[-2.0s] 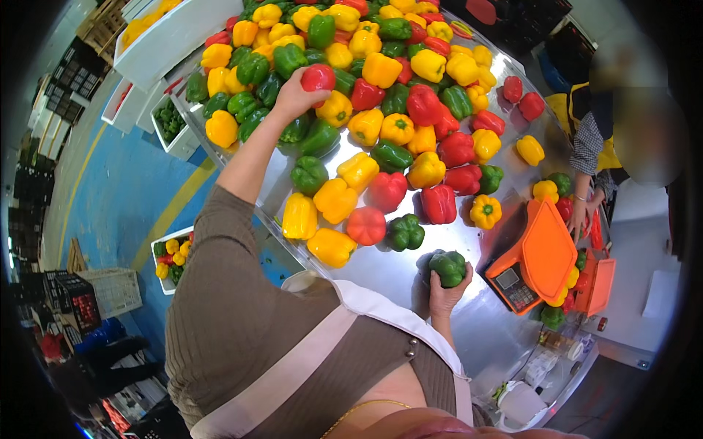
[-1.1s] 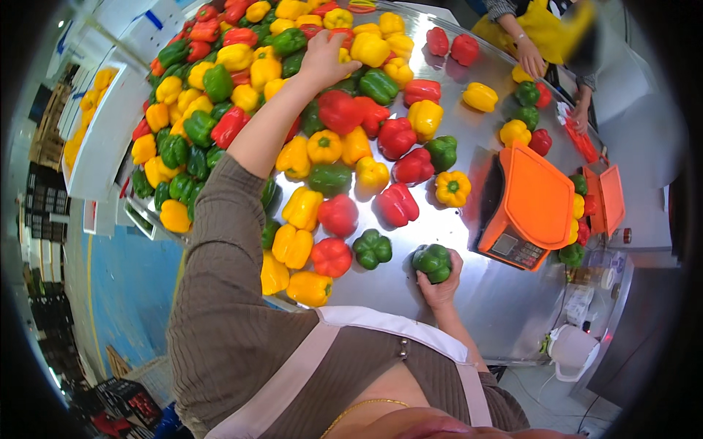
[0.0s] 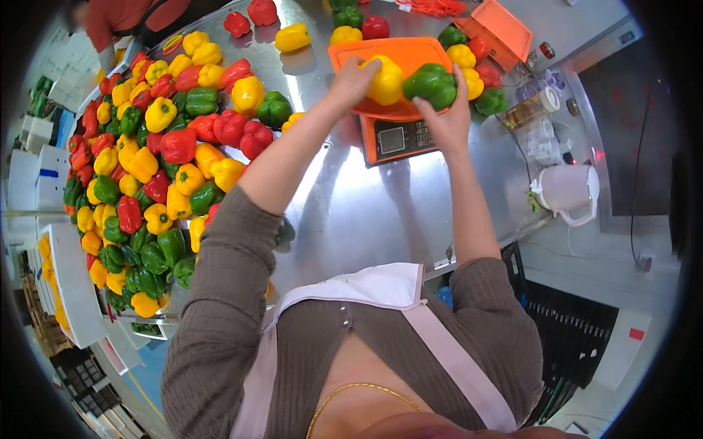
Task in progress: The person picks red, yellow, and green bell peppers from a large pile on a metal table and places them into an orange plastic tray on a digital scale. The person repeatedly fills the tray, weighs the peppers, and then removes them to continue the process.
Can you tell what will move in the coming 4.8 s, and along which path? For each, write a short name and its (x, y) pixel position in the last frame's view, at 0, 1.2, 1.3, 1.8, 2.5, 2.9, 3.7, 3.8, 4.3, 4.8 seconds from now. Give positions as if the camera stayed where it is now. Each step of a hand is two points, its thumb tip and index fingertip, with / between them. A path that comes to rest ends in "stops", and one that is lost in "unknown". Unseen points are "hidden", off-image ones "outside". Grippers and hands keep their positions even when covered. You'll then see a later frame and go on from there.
green bell pepper: (429, 87) (431, 76) (431, 76) (431, 76) (431, 76) (431, 76) (431, 76) (431, 76) (441, 72) (451, 63)
large yellow bell pepper: (382, 80) (384, 58) stops
red bell pepper: (230, 127) (230, 127) (231, 123) (395, 93) (394, 86) stops
left hand: (378, 61)/(365, 63) (252, 126)/(239, 102) (240, 123)/(227, 102) (394, 109)/(394, 72) (269, 214)/(261, 204) (271, 212)/(264, 209) (274, 211)/(268, 209) (274, 212)/(267, 209) (279, 212)/(273, 207) (218, 209)/(212, 205)
right hand: (414, 102)/(451, 68) (319, 215)/(314, 202) (316, 216)/(312, 203) (314, 216)/(312, 205) (311, 212)/(310, 202) (310, 213)/(310, 201) (319, 199)/(307, 180) (332, 168)/(321, 141) (429, 60)/(429, 56) (441, 52)/(446, 44)

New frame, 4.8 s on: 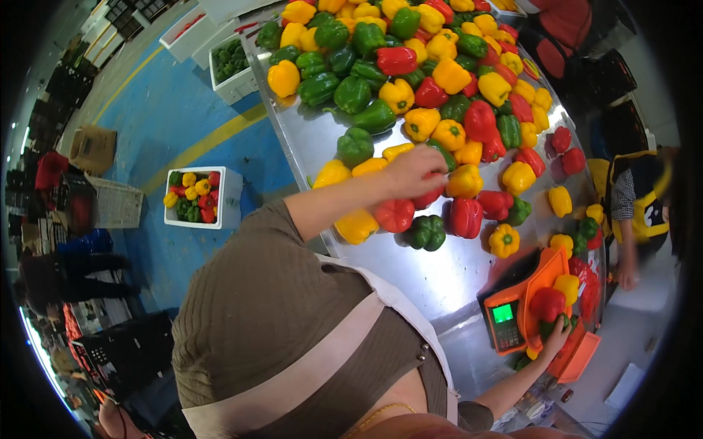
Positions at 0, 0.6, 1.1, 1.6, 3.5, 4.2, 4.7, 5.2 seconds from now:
green bell pepper: (554, 326) (553, 329) (552, 331) (550, 331) (435, 162) (424, 157) (431, 151) (431, 151)
dark green bell pepper: hidden hidden hidden hidden outside outside (447, 20) (539, 298)
left hand: (442, 182)/(443, 173) (356, 114)/(353, 109) (365, 88)/(348, 69) (361, 104)/(357, 84) outside outside (435, 41)/(460, 15) (442, 183)/(468, 156)
right hand: (562, 317)/(566, 317) (562, 321)/(566, 321) (560, 324)/(563, 322) (558, 324)/(562, 323) (427, 148)/(446, 136) (416, 134)/(433, 130) (431, 108)/(479, 94) (520, 283)/(554, 297)

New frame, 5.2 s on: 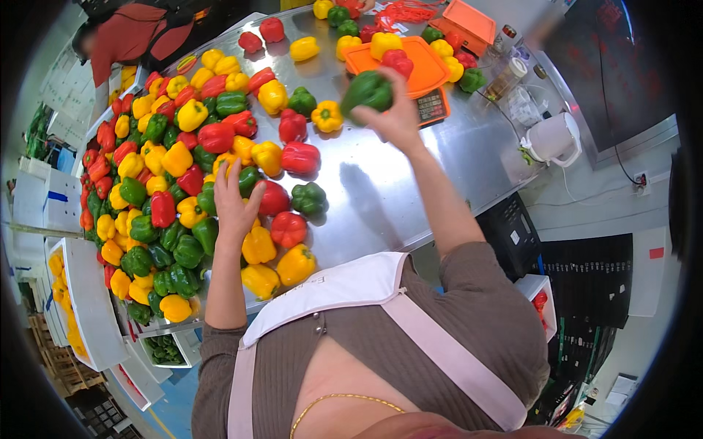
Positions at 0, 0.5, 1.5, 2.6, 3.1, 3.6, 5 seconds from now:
dark green bell pepper: (367, 95) (420, 56) stops
small yellow bell pepper: (304, 48) (304, 48) (304, 48) (304, 48) (304, 48) (302, 51) (176, 79)
left hand: (261, 186)/(239, 161) (276, 200)/(254, 180) (274, 200)/(252, 183) (287, 150)/(268, 137) (315, 82)/(298, 61) (306, 65)/(287, 42) (195, 92)/(169, 79)
right hand: (356, 113)/(377, 71) (419, 54)/(430, 39) (417, 167)/(418, 167) (418, 167)/(417, 163) (444, 126)/(444, 124) (451, 131)/(452, 128) (454, 127)/(455, 125)

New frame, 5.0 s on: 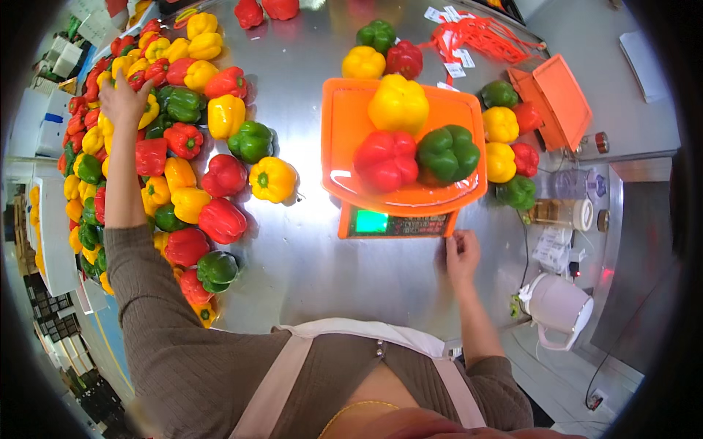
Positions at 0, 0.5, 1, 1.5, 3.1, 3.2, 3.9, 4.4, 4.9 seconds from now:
large yellow bell pepper: (398, 105) (398, 105) (401, 105) outside (460, 35) stops
red bell pepper: (387, 160) (387, 160) (384, 158) (372, 43) (450, 58) stops
dark green bell pepper: (447, 155) (447, 155) (445, 148) (434, 34) (483, 62) stops
yellow bell pepper: (499, 161) (499, 161) (499, 161) (499, 161) (499, 161) (499, 161) (499, 161) (484, 155) (480, 180)
small red bell pepper: (524, 159) (524, 159) (524, 159) (524, 159) (524, 159) (524, 159) (524, 159) (523, 154) (512, 168)
green bell pepper: (516, 192) (516, 192) (516, 192) (516, 192) (516, 192) (516, 192) (516, 192) (498, 192) (500, 215)
left hand: (148, 82)/(119, 67) (361, 179)/(372, 79) (365, 188)/(377, 85) (356, 71)/outside (226, 159)/(225, 135) (226, 202)/(224, 183) (266, 281)/(263, 272) (272, 274)/(264, 271) (275, 276)/(269, 272)
right hand: (455, 238)/(457, 235) (459, 174)/(465, 102) (460, 184)/(434, 101) (460, 63)/(425, 2) (518, 220)/(531, 196) (505, 238)/(515, 216) (456, 239)/(461, 225) (491, 149)/(506, 142) (488, 176)/(504, 163)

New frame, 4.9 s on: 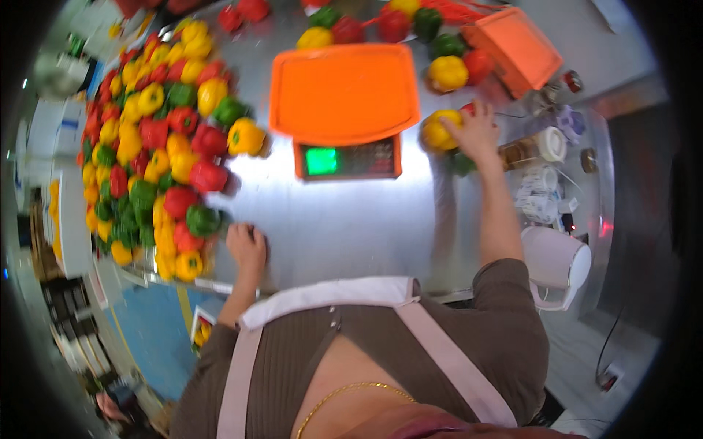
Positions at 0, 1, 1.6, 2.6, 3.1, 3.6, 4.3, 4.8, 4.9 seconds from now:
orange digital scale with tray: (345, 108) (345, 108) (337, 150) (317, 204) stops
large red bell pepper: (254, 8) (254, 8) (254, 8) (254, 8) (260, 2) (230, 37) (261, 211) (242, 229) (242, 229)
left hand: (256, 230)/(250, 228) (266, 215)/(264, 212) (285, 188)/(302, 188) (232, 65)/(223, 37) (270, 15)/outside (239, 37)/(231, 16) (293, 228)/(317, 180) (222, 119)/(222, 93) (233, 120)/(242, 93)
right hand: (442, 121)/(463, 110) (428, 98)/(429, 94) (417, 154)/(426, 133) (412, 212)/(423, 204) (413, 232)/(427, 222) (414, 222)/(430, 209) (409, 197)/(421, 186) (397, 197)/(416, 181) (398, 198)/(416, 182)

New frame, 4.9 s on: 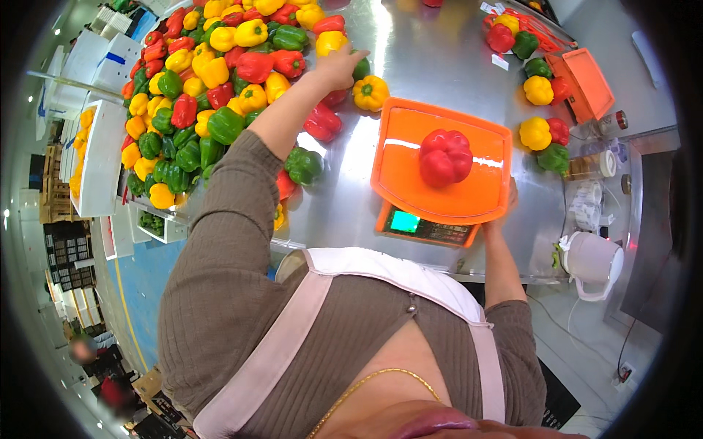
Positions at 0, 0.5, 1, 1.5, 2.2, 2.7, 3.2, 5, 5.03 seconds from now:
large red bell pepper: (445, 158) (445, 158) (445, 158) (445, 158) (445, 158) (445, 158) (445, 158) (489, 167) (487, 167)
small green bell pepper: (359, 68) (359, 68) (363, 56) (398, 128) (427, 168) (427, 168) (427, 168) (436, 180) (434, 181)
round yellow bell pepper: (370, 93) (370, 93) (370, 93) (370, 93) (377, 91) (343, 66) (400, 114) (421, 133) (421, 132)
left hand: (348, 76)/(362, 53) (351, 56)/(361, 39) (357, 65)/(359, 40) (390, 146)/(401, 107) (377, 106)/(384, 81) (329, 71)/(346, 53) (401, 133)/(382, 97) (414, 205)/(429, 127) (414, 207)/(428, 129)
right hand: (486, 185)/(503, 174) (488, 183)/(500, 174) (486, 184)/(498, 173) (485, 184)/(500, 173) (482, 184)/(500, 172) (488, 182)/(501, 173) (488, 177)/(500, 165) (466, 186)/(490, 128) (467, 186)/(491, 129)

